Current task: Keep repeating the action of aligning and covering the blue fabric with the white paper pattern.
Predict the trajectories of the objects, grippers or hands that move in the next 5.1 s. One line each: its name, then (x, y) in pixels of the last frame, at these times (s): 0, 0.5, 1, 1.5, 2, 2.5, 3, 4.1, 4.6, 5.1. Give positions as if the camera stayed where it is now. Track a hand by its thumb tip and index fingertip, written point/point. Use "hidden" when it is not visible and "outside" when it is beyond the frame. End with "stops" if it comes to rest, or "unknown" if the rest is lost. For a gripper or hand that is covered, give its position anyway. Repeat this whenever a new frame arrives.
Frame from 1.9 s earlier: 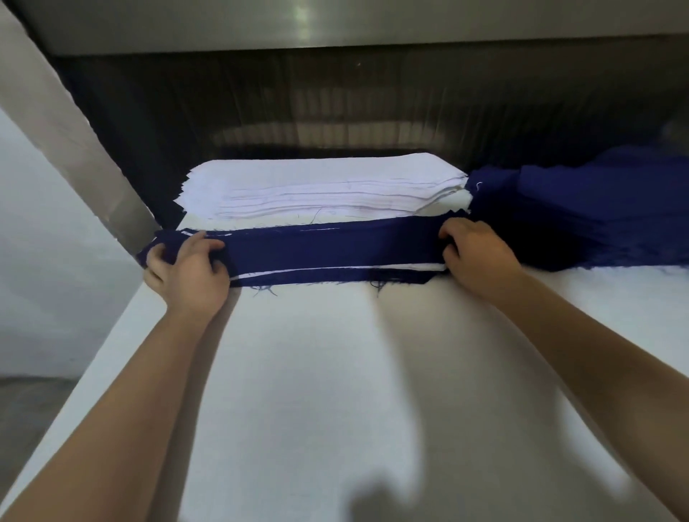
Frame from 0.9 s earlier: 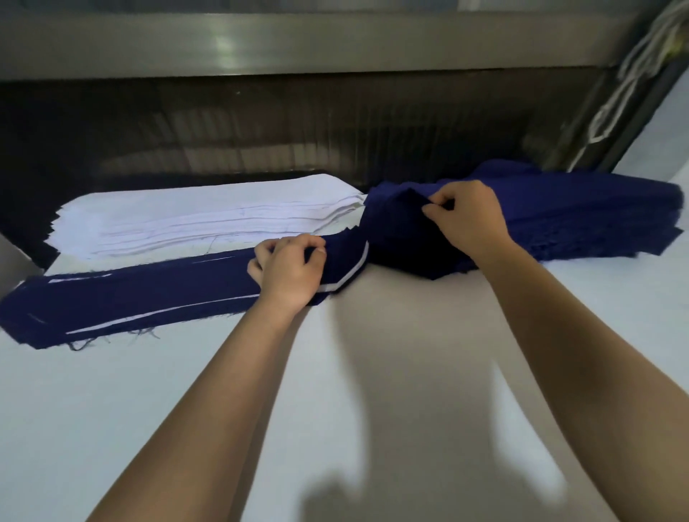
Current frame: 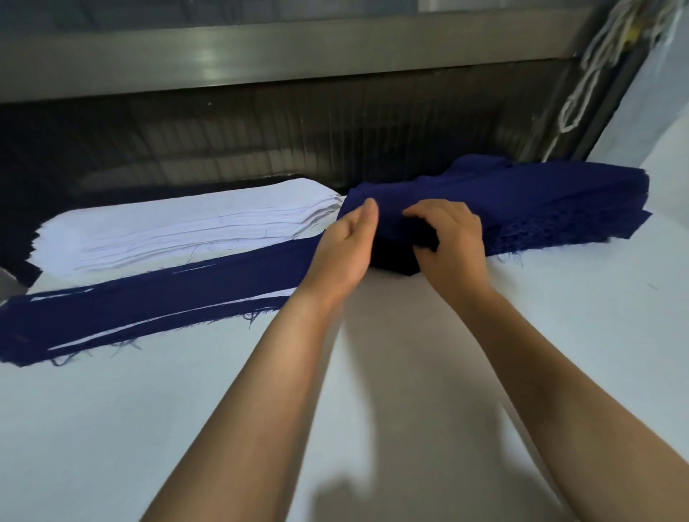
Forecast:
blue fabric strip: (501, 192) (408, 246) (302, 336) (286, 342) (284, 360) stops
white paper pattern strip: (188, 211) (188, 211) (188, 211) (188, 211) (188, 211) (188, 211) (188, 211) (199, 221) (240, 290) (272, 334)
left hand: (372, 199)/(382, 220) (266, 284)/(260, 271) (129, 365)/(132, 341) (122, 381)/(118, 360) (93, 341)/(87, 325) (147, 248)/(131, 232) (135, 230)/(121, 226) (86, 254)/(92, 251) (98, 335)/(112, 323) (122, 395)/(139, 383)
right hand: (423, 245)/(407, 213) (426, 276)/(421, 272) (367, 341)/(361, 328) (378, 329)/(368, 315) (344, 274)/(339, 270) (283, 211)/(293, 187) (276, 209)/(291, 192) (293, 189)/(288, 186) (349, 261)/(333, 248) (402, 313)/(388, 308)

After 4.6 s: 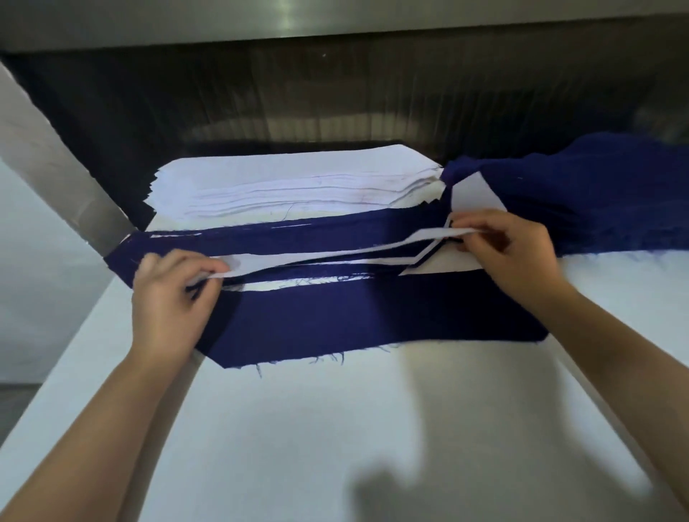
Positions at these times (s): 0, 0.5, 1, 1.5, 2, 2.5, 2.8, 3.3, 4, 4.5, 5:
white paper pattern strip: (344, 252) (372, 299) (376, 305) (372, 309) stops
left hand: (213, 276)/(226, 267) (231, 335)/(248, 326) (226, 337)/(241, 333) (216, 313)/(222, 311) (206, 321)/(221, 318) (208, 333)/(232, 330) (201, 336)/(228, 328) (206, 334)/(229, 331) (210, 338)/(234, 334) (215, 338)/(226, 317) (201, 333)/(202, 298)
right hand: (464, 235)/(449, 220) (516, 300)/(498, 292) (540, 308)/(506, 302) (534, 310)/(505, 299) (527, 319)/(502, 308) (536, 320)/(508, 308) (536, 324)/(506, 315) (542, 323)/(510, 310) (539, 325)/(509, 311) (541, 323)/(510, 313) (541, 300)/(523, 290)

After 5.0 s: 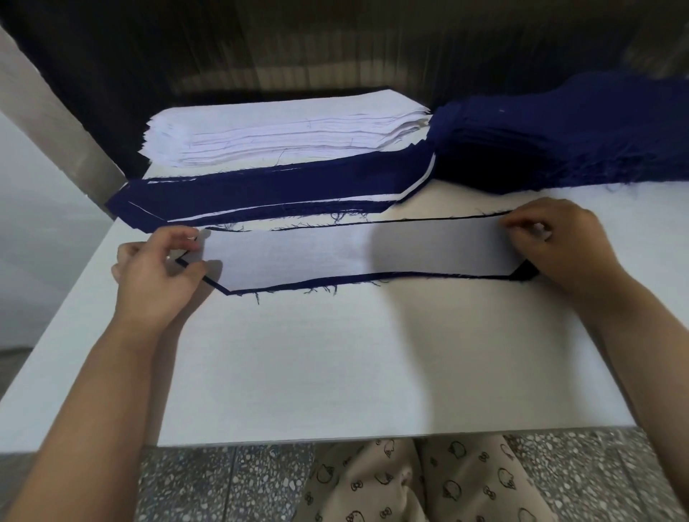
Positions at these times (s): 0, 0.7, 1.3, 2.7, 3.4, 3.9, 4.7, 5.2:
white paper pattern strip: (361, 249) (357, 266) (357, 266) (357, 266) (357, 266) (357, 266) (357, 266) hidden
white paper pattern strip: (287, 109) (287, 109) (287, 109) (331, 159) (356, 237) (357, 240) (363, 244) (360, 247)
left hand: (200, 259)/(200, 230) (315, 142)/(322, 125) (303, 117)/(292, 107) (247, 172)/(248, 172) (208, 250)/(234, 242) (224, 243)/(234, 240) (229, 261)/(239, 250) (218, 248)/(226, 230)
right hand: (516, 226)/(500, 218) (494, 119)/(493, 96) (403, 120)/(405, 105) (424, 135)/(425, 130) (500, 196)/(496, 188) (496, 219)/(487, 201) (509, 225)/(494, 214) (505, 235)/(487, 224)

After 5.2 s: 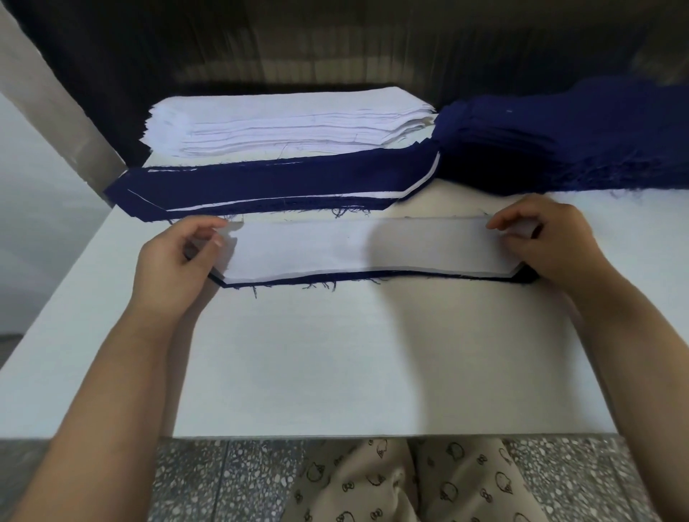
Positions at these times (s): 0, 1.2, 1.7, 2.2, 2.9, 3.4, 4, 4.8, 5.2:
blue fabric strip: (594, 111) (594, 111) (594, 111) (594, 111) (594, 111) (594, 111) (594, 111) (649, 99) (659, 89)
left hand: (217, 239)/(226, 222) (214, 252)/(228, 248) (214, 252)/(229, 248) (214, 254)/(228, 248) (218, 257)/(228, 236) (208, 240)/(216, 227) (301, 175)/(307, 160) (453, 121)/(458, 92) (508, 20)/(554, 48)
right hand: (507, 236)/(490, 225) (513, 237)/(490, 225) (513, 238)/(491, 223) (515, 238)/(491, 225) (522, 230)/(507, 215) (518, 212)/(507, 207) (506, 126)/(510, 103) (532, 81)/(534, 87) (507, 59)/(502, 58)

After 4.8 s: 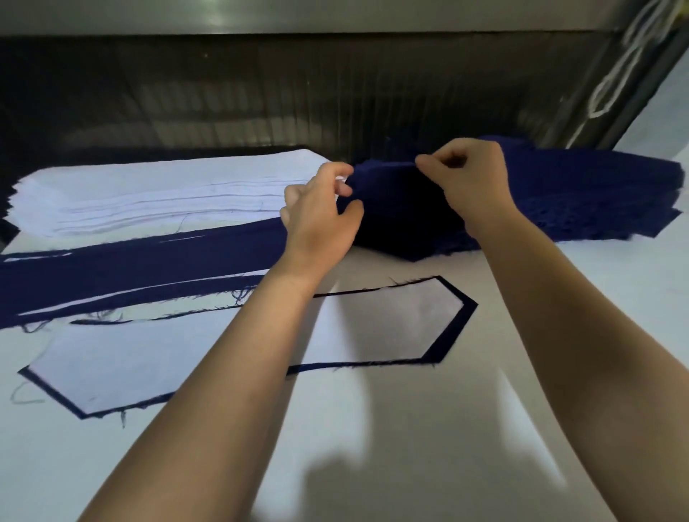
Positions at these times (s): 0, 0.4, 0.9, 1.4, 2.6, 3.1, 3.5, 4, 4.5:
blue fabric strip: (522, 172) (528, 172) (385, 203) (305, 255) (249, 343) (252, 345) stops
left hand: (348, 196)/(351, 167) (373, 114)/(424, 137) (240, 219)/(236, 197) (124, 298)/(113, 271) (50, 353)/(58, 337) (43, 360)/(56, 339) (46, 361)/(59, 339) (49, 364)/(66, 342) (72, 353)/(3, 334)
right hand: (418, 157)/(422, 161) (384, 144)/(383, 141) (441, 204)/(429, 186) (460, 229)/(446, 217) (420, 324)/(407, 311) (435, 324)/(417, 311) (436, 326)/(415, 326) (438, 329)/(419, 330) (453, 306)/(444, 293)

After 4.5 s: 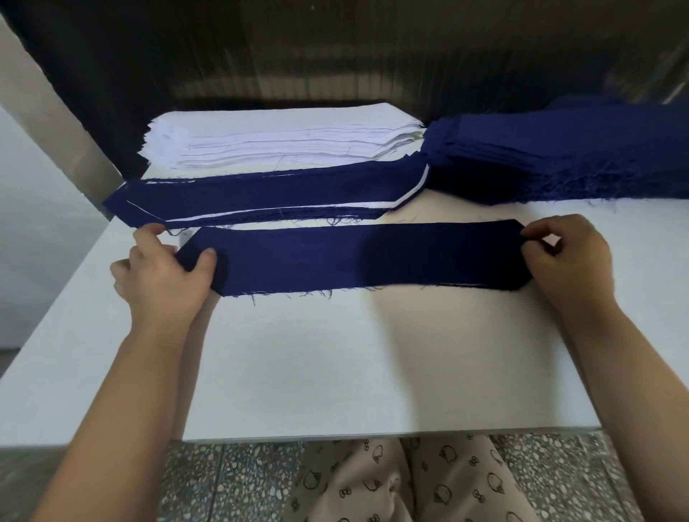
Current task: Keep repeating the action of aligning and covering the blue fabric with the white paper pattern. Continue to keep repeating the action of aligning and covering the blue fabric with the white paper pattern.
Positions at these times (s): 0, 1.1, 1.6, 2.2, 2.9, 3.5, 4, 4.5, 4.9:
blue fabric strip: (355, 255) (361, 256) (360, 253) (291, 185) (277, 189) stops
blue fabric strip: (577, 128) (577, 128) (577, 128) (577, 128) (577, 128) (577, 128) (612, 129) (618, 125) (620, 120)
left hand: (208, 251)/(161, 231) (236, 262)/(245, 246) (227, 251)/(225, 224) (143, 180)/(155, 166) (151, 188)/(144, 174) (279, 177)/(247, 161) (436, 144)/(432, 110) (473, 133)/(475, 112) (541, 77)/(537, 82)
right hand: (531, 242)/(522, 231) (538, 246)/(507, 222) (526, 239)/(507, 219) (436, 178)/(425, 168) (412, 184)/(395, 181) (494, 134)/(480, 121) (512, 126)/(501, 110) (507, 110)/(514, 132) (526, 101)/(515, 119)

